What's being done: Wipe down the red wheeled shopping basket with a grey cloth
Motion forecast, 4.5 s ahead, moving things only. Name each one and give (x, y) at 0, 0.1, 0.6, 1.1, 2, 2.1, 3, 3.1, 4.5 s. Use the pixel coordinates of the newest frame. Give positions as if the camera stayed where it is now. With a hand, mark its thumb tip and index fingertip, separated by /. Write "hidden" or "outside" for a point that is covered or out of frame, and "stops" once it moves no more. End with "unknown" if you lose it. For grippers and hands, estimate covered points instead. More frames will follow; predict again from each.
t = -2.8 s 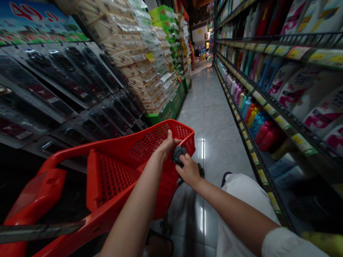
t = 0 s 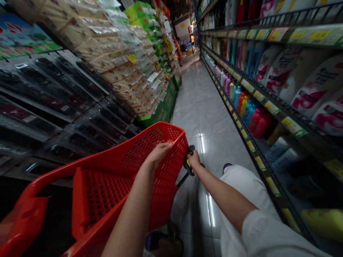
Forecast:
grey cloth: (189, 156) (188, 152) (187, 159) (186, 159) (168, 160) (169, 168) (186, 158) (187, 148) (177, 153)
left hand: (177, 145)/(177, 147) (176, 145)/(177, 147) (176, 145)/(176, 147) (174, 144)/(175, 145) (175, 141)/(173, 143) (174, 141)/(173, 142) (175, 142)/(176, 142) (175, 142)/(176, 143) (164, 157)/(162, 164)
right hand: (188, 154)/(188, 150) (186, 150)/(187, 146) (186, 160)/(187, 155) (184, 162)/(185, 155) (167, 169)/(166, 157) (171, 177)/(167, 166) (184, 157)/(185, 153) (185, 147)/(186, 144) (174, 156)/(176, 147)

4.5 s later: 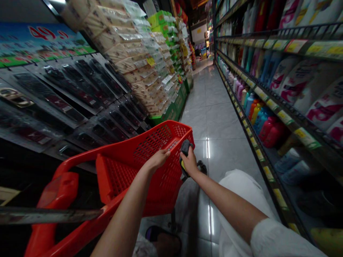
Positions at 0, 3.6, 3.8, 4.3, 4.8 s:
red wheeled shopping basket: (134, 170) (146, 159) stops
grey cloth: (185, 151) (185, 148) (179, 155) (194, 138) (186, 146)
left hand: (174, 152)/(171, 158) (176, 127)/(185, 139) stops
right hand: (182, 153)/(184, 145) (184, 155)/(183, 147) (179, 164)/(176, 156) (195, 144)/(192, 132) (185, 153)/(185, 142)

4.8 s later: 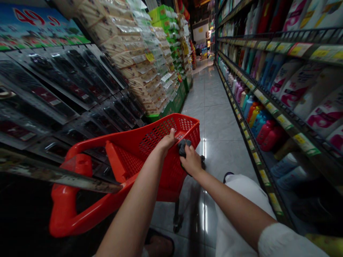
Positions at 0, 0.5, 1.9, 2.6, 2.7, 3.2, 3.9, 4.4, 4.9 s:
red wheeled shopping basket: (139, 161) (140, 161) (140, 158) (141, 157) (141, 158) (145, 157) (153, 151) (151, 150) (133, 173)
grey cloth: (183, 148) (183, 150) (175, 172) (191, 162) (189, 153) (187, 141) (174, 145) (174, 146) (168, 153)
left hand: (174, 128)/(182, 143) (174, 128)/(182, 141) (177, 131)/(181, 142) (183, 142)/(181, 144) (183, 142)/(182, 145) (157, 163)/(158, 168) (159, 157)/(162, 162) (157, 159)/(163, 160) (134, 182)/(146, 173)
right hand: (182, 156)/(183, 143) (184, 159)/(179, 149) (179, 180)/(177, 166) (188, 155)/(189, 149) (186, 152)/(189, 145) (185, 146)/(187, 137) (178, 152)/(174, 140) (179, 152)/(175, 140) (175, 158)/(168, 146)

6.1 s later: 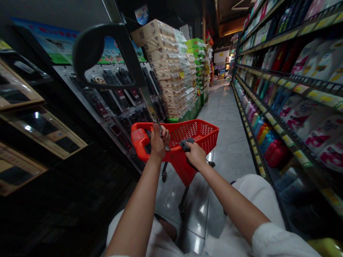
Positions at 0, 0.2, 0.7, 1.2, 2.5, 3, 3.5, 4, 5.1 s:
red wheeled shopping basket: (178, 148) (177, 146) (178, 144) (182, 137) (183, 136) (184, 136) (184, 136) (185, 136) (190, 133)
grey cloth: (186, 146) (178, 148) (179, 146) (204, 141) (189, 149) (193, 148) (188, 159) (191, 161) (198, 150)
left hand: (153, 121)/(163, 137) (153, 122)/(163, 137) (155, 121)/(164, 136) (158, 121)/(167, 137) (161, 120)/(170, 135) (163, 119)/(170, 135) (163, 119)/(171, 135) (163, 117)/(170, 135) (166, 116)/(172, 134)
right hand: (187, 152)/(183, 144) (182, 155)/(176, 145) (183, 154)/(176, 144) (202, 140)/(204, 138) (191, 155)/(188, 145) (190, 152)/(191, 146) (186, 163)/(184, 155) (193, 164)/(189, 157) (194, 154)/(198, 147)

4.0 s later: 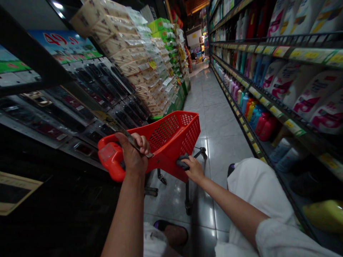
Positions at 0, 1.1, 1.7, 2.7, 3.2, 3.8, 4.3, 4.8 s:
red wheeled shopping basket: (160, 144) (166, 138) (167, 138) (163, 140) (169, 136) (169, 137) (166, 140) (164, 139)
grey cloth: (183, 162) (188, 146) (194, 154) (189, 170) (193, 162) (192, 170) (185, 155) (184, 154)
left hand: (115, 130)/(139, 148) (118, 127)/(141, 147) (125, 130)/(145, 146) (124, 123)/(145, 141) (129, 128)/(145, 143) (121, 123)/(146, 143) (123, 123)/(145, 142) (124, 123)/(145, 141)
right hand: (186, 165)/(180, 158) (186, 153)/(188, 144) (191, 153)/(191, 149) (188, 172)/(188, 165) (190, 162)/(191, 158) (190, 168)/(191, 164) (183, 156)/(185, 151) (182, 155)/(184, 150)

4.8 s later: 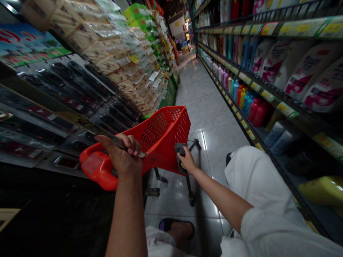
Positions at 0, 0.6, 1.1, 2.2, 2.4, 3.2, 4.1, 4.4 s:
red wheeled shopping basket: (151, 143) (151, 141) (149, 142) (140, 151) (140, 152) (142, 149) (147, 145) (147, 145)
grey cloth: (180, 152) (178, 164) (173, 158) (156, 141) (154, 143) (153, 157) hidden hidden
left hand: (93, 132)/(128, 149) (98, 126)/(129, 143) (97, 128)/(130, 143) (92, 135)/(128, 136) (91, 136)/(129, 136) (91, 134)/(127, 135) (89, 134)/(128, 138) (90, 133)/(128, 139)
right hand: (178, 154)/(179, 148) (176, 167)/(179, 159) unknown

